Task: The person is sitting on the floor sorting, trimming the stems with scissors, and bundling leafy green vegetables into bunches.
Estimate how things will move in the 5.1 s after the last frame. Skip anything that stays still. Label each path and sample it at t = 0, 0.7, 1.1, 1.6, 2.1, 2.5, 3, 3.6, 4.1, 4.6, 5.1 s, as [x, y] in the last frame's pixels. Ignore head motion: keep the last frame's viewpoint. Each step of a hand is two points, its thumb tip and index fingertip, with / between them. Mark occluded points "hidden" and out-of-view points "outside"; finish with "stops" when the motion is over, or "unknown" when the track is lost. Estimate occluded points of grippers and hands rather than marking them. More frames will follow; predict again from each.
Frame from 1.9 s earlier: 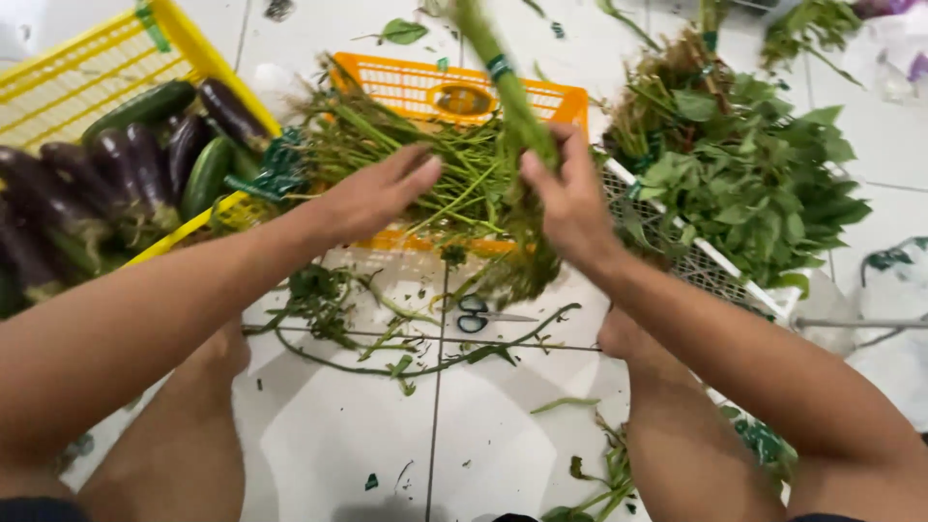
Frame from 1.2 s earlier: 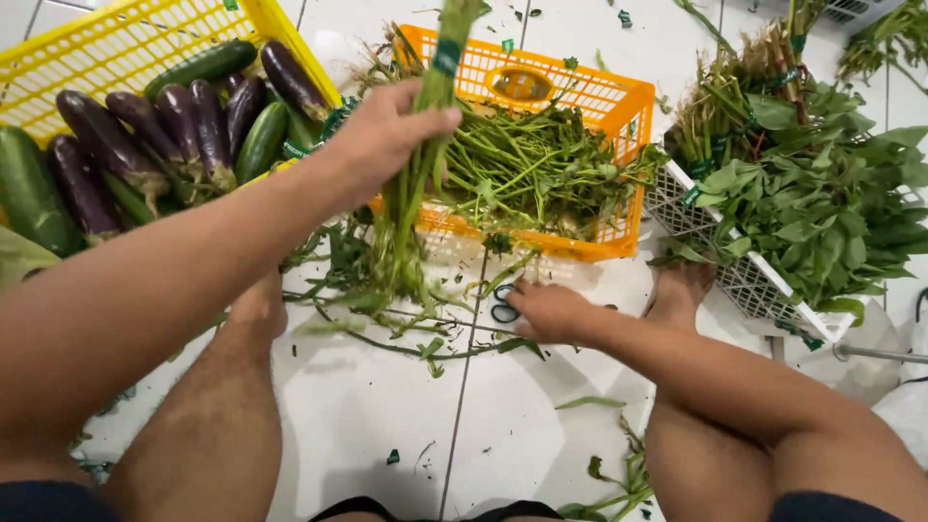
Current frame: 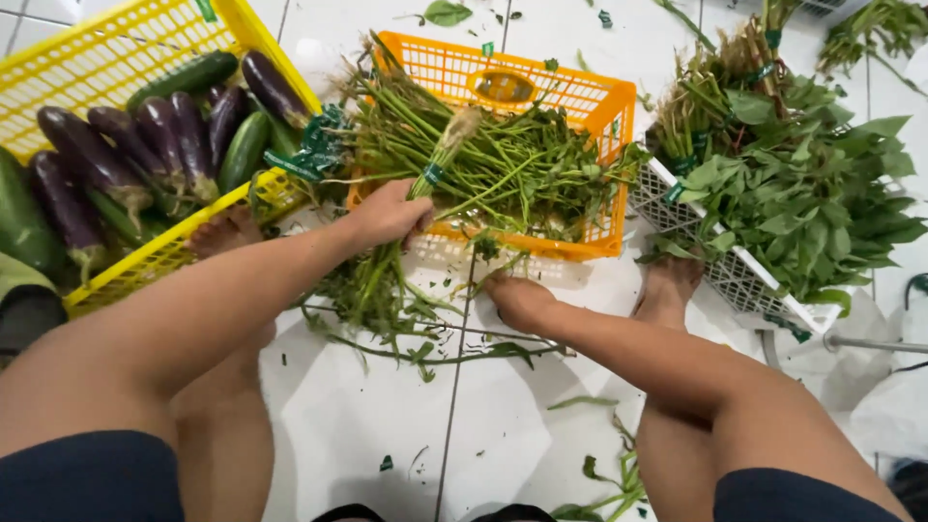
bunch of green water spinach stems: [405, 220] [405, 231] [408, 228] [412, 229] [410, 232] [411, 232] [407, 231] [414, 222] [432, 200] [431, 197] [439, 198]
black and blue scissors: [500, 302] [496, 238] [518, 186] [507, 165] [502, 196] [518, 174] [513, 185] [510, 148] [562, 130] [581, 136] [600, 139]
green printed tape band: [432, 173] [434, 177] [427, 171] [428, 173] [437, 182] [446, 188] [438, 185] [441, 173] [466, 143] [478, 161] [490, 172]
left hand: [432, 216]/[425, 226] [437, 202]/[433, 215] [430, 188]/[429, 210] [431, 188]/[433, 212] [441, 206]/[435, 219] [451, 224]/[430, 225] [440, 207]/[437, 214] [440, 191]/[464, 196] [477, 186]/[464, 190] [469, 204]/[464, 207] [473, 214]/[485, 199]
right hand: [505, 304]/[488, 291] [504, 207]/[500, 206] [547, 136]/[504, 146] [522, 158]/[496, 133] [490, 182]/[495, 158] [507, 173]/[524, 140] [515, 150]/[494, 141] [540, 122]/[546, 125] [605, 121]/[618, 97] [621, 137]/[642, 97] [648, 137]/[650, 100]

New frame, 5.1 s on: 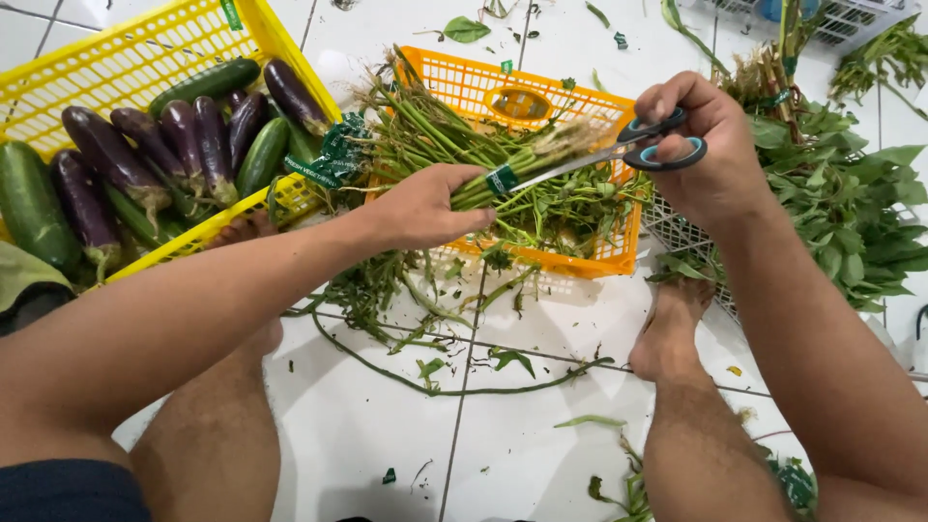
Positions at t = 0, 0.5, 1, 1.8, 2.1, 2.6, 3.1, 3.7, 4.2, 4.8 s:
bunch of green water spinach stems: [450, 204] [456, 207] [453, 205] [428, 200] [424, 209] [444, 240] [478, 230] [505, 201] [483, 132] [490, 154]
black and blue scissors: [615, 151] [610, 160] [615, 169] [524, 347] [510, 349] stops
green printed tape band: [502, 180] [513, 186] [506, 187] [469, 167] [472, 195] [489, 231] [516, 225] [549, 218] [561, 251] [536, 269]
left hand: [483, 221]/[495, 206] [499, 219]/[508, 215] [491, 221]/[481, 225] [460, 170]/[463, 196] [451, 172]/[429, 227] [465, 259]/[466, 247] [495, 246]/[500, 224] [530, 217]/[529, 222] [551, 98]/[540, 108] [473, 174]/[447, 166]
right hand: [662, 150]/[665, 114] [667, 136]/[640, 123] [654, 124]/[624, 139] [535, 355]/[500, 325] [503, 322]/[486, 310] [502, 237]/[498, 229] [558, 227]/[538, 205] [577, 246]/[563, 212] [576, 267]/[577, 264] [543, 278]/[526, 260]

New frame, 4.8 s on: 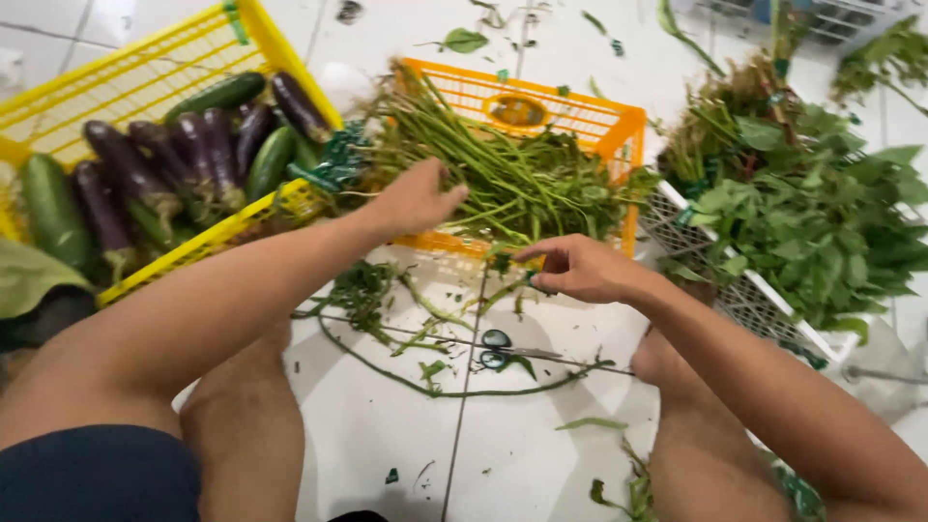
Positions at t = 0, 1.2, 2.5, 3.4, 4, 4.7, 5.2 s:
bunch of red-stemmed leafy greens: hidden hidden [805, 186] [808, 199] [849, 179] [412, 245] [431, 253]
green printed tape band: [534, 277] [331, 182] hidden hidden hidden hidden hidden
green printed tape band: hidden hidden [735, 125] [709, 125] [675, 125] [393, 129] [434, 135]
left hand: [469, 187]/[444, 179] [310, 196]/[318, 164] [497, 273]/[481, 266] [502, 281]/[484, 266] [623, 192]/[647, 123] [459, 117]/[435, 173] [489, 132]/[472, 179]
right hand: [540, 285]/[523, 268] [342, 221]/[330, 170] [719, 203]/[753, 188] [696, 189]/[754, 159] [692, 94]/[732, 81] [524, 352]/[517, 314] [524, 362]/[511, 340]

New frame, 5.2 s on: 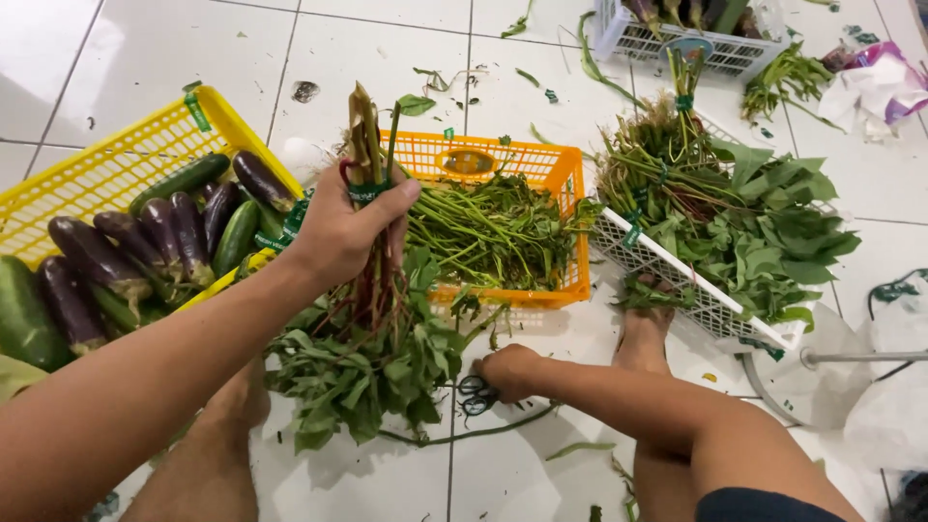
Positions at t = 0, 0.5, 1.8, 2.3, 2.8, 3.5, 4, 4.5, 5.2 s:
black and blue scissors: [484, 391] [478, 397] [490, 345] [497, 312] [504, 251] [498, 245] [469, 241] [464, 239] [494, 316]
bunch of red-stemmed leafy greens: [373, 297] [386, 297] [400, 301] [406, 304] [416, 311] [419, 319] [421, 320] [422, 325] [415, 320]
green printed tape band: [368, 190] hidden [402, 233] [409, 242] [421, 253] [428, 263] [434, 266] [429, 262] [422, 256]
left hand: [413, 183]/[405, 226] [427, 206]/[416, 252] [409, 189]/[428, 225] [419, 184]/[434, 216] [432, 197]/[449, 230] [428, 195]/[459, 239] [442, 198]/[467, 250] [450, 210]/[461, 255] [426, 206]/[428, 214]
right hand: [503, 393]/[487, 373] [492, 401]/[480, 374] [502, 343]/[491, 349] [507, 329]/[484, 310] [495, 272]/[494, 249] [518, 266]/[507, 216] [486, 267]/[480, 224] [486, 257]/[478, 225] [502, 334]/[503, 314]

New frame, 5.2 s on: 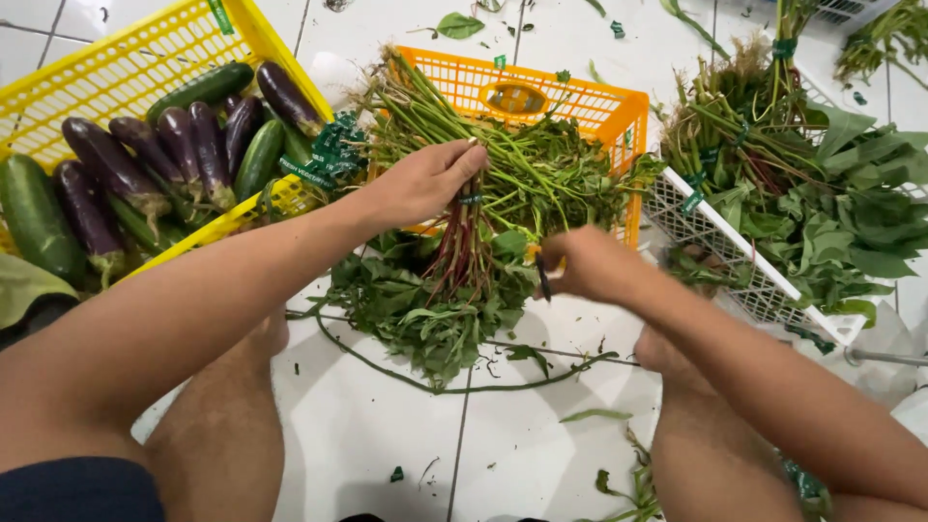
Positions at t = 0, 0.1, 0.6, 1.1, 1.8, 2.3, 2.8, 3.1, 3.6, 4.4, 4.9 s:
black and blue scissors: [542, 276] [524, 291] [528, 343] stops
bunch of red-stemmed leafy greens: [452, 268] [450, 267] [454, 278] [458, 278] [470, 299] [489, 314] [589, 179] [574, 112] [529, 136] stops
green printed tape band: [468, 199] [469, 200] [482, 215] [499, 222] [521, 231] [545, 204] hidden hidden hidden hidden hidden
left hand: [485, 141]/[480, 151] [482, 147]/[478, 162] [502, 165]/[487, 202] [510, 209]/[485, 215] [557, 303]/[531, 302] [563, 329]/[560, 329] outside [384, 17]/[408, 32] [436, 169]/[396, 139] [434, 281]/[433, 213] [432, 283]/[429, 215]
right hand: [539, 292]/[544, 271] [554, 307]/[544, 287] [487, 225]/[504, 218] [507, 222]/[509, 231] [525, 232]/[515, 213] [571, 196]/[547, 184] [629, 207]/[595, 174] [608, 230]/[610, 225] [622, 239]/[615, 241] [589, 242]/[571, 216] [588, 245]/[579, 229]

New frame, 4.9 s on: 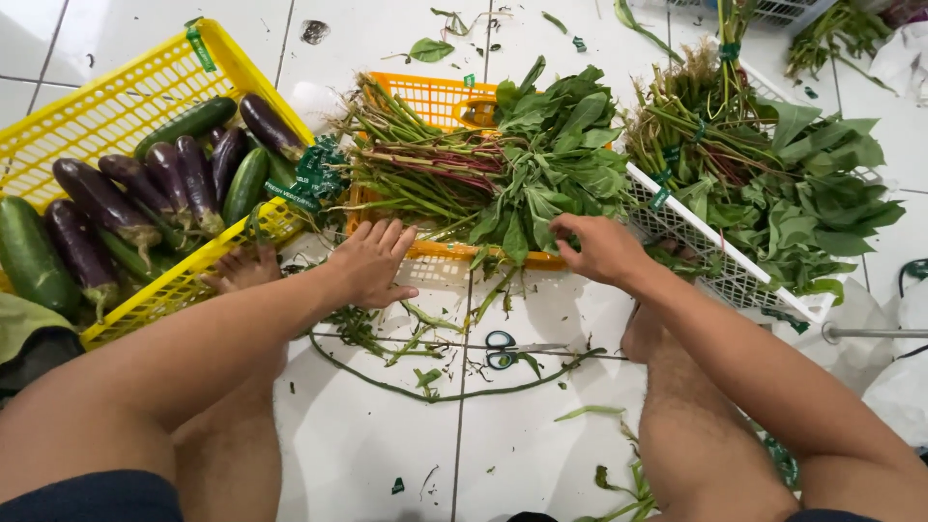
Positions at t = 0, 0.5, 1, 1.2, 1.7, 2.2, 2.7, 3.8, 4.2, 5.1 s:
green printed tape band: hidden hidden [483, 224] [462, 217] [403, 198] [338, 177] [312, 142] hidden hidden hidden
orange plastic basket: [484, 174] [484, 174] [484, 174] [484, 174] [486, 142] stops
left hand: [415, 294]/[408, 228] [414, 297]/[408, 230] [383, 281]/[378, 215] [384, 268]/[356, 212] [386, 257]/[378, 202] [280, 214]/[248, 193] [294, 233]/[255, 175] [292, 309]/[276, 313] [348, 340]/[337, 336] [414, 295]/[381, 293]
right hand: [563, 247]/[553, 232] [566, 228]/[554, 201] [490, 240]/[482, 211] [480, 275]/[455, 231] [501, 238]/[490, 184] [322, 161]/[308, 127] [306, 151]/[285, 122] [593, 170]/[598, 152] [708, 195]/[749, 137] unknown

